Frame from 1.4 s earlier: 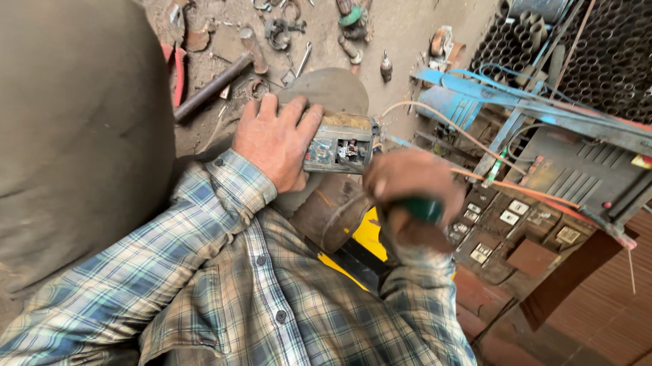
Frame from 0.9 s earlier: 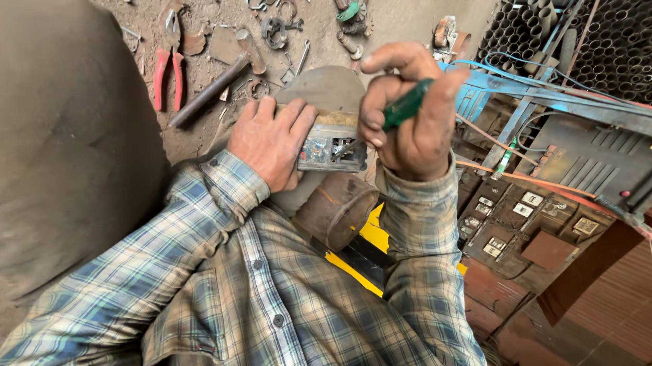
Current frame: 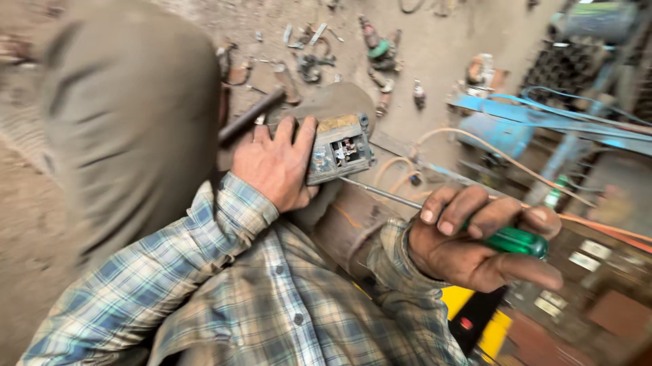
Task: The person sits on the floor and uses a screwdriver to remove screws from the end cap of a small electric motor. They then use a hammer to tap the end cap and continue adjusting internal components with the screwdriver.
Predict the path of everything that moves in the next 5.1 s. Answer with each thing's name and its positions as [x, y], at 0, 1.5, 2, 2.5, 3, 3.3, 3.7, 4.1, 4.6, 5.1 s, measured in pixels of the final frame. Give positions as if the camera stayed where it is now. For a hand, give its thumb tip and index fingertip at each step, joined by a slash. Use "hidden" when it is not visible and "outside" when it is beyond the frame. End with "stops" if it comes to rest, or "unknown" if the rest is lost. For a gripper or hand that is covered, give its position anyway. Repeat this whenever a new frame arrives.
grey electric motor housing: [334, 148] [264, 129] stops
green-handled screwdriver: [464, 224] [234, 224] [201, 202] [273, 243] [285, 251] [285, 246] [266, 234] [275, 237] [283, 249] [288, 241]
hammer with cylindrical steel head: hidden hidden [295, 192] hidden hidden hidden [377, 112] [394, 142] [410, 178] [407, 186]
left hand: [308, 190]/[308, 117] [263, 204]/[269, 171] [208, 205]/[202, 173] [289, 217]/[287, 199] [309, 247]/[312, 219] [304, 243]/[307, 213] [274, 229]/[289, 212] [270, 238]/[292, 229] [271, 247]/[288, 239] [276, 236]/[293, 237]
right hand: [548, 292]/[531, 220] [369, 195]/[374, 174] [274, 195]/[287, 183] [314, 76]/[311, 73] [312, 69]/[313, 59] [320, 79]/[324, 64] [365, 119]/[381, 94] [374, 153]/[390, 130] [386, 186]/[411, 156] [380, 194]/[405, 162]

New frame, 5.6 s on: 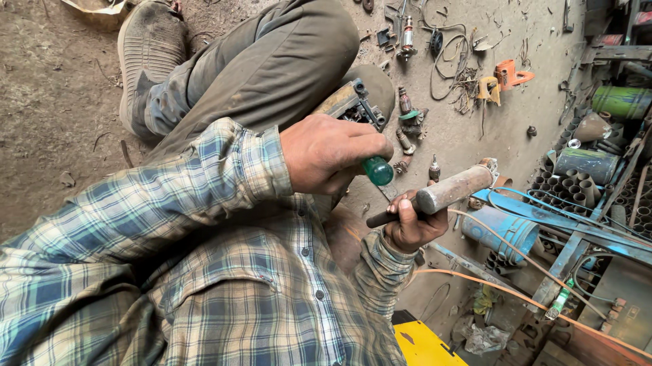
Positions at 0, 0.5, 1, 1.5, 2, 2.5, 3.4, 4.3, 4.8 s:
grey electric motor housing: [348, 106] [348, 106] [348, 106] [348, 106] [348, 106] [348, 106] [347, 124] [361, 125] [362, 122]
green-handled screwdriver: [375, 167] [376, 174] [387, 157] [366, 148] [264, 87] [314, 87] [319, 136] [305, 146] [307, 134]
hammer with cylindrical steel head: [430, 199] [431, 199] [571, 325] [546, 233] [403, 198] [319, 174] stops
left hand: [357, 170]/[385, 157] [358, 174]/[383, 163] [369, 166]/[388, 149] [360, 154]/[370, 137] [300, 109]/[292, 80] [301, 107]/[307, 76] [298, 140]/[312, 113] [292, 146]/[293, 137] [308, 144]/[305, 131]
right hand: [408, 202]/[433, 180] [412, 199]/[430, 182] [437, 197]/[451, 182] [495, 215]/[530, 209] [398, 210]/[412, 195] [323, 217]/[337, 200] [380, 120]/[386, 95] [397, 126]/[413, 115] [394, 130]/[411, 115]

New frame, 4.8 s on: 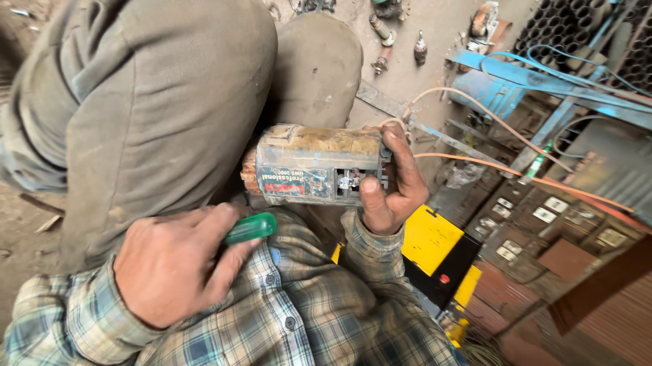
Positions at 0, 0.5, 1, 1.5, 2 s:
grey electric motor housing: [318, 166] [303, 190] [289, 206] [286, 210] [279, 213]
green-handled screwdriver: [240, 231] outside [308, 356] [373, 273] [413, 283]
left hand: [247, 252]/[236, 226] outside/[244, 364] [316, 353]/[330, 326] [351, 271]/[371, 278] [383, 288]/[409, 282]
right hand: [369, 181]/[390, 136] [362, 182]/[379, 133] [359, 191]/[373, 137] [356, 195]/[368, 139] [360, 189]/[369, 131]

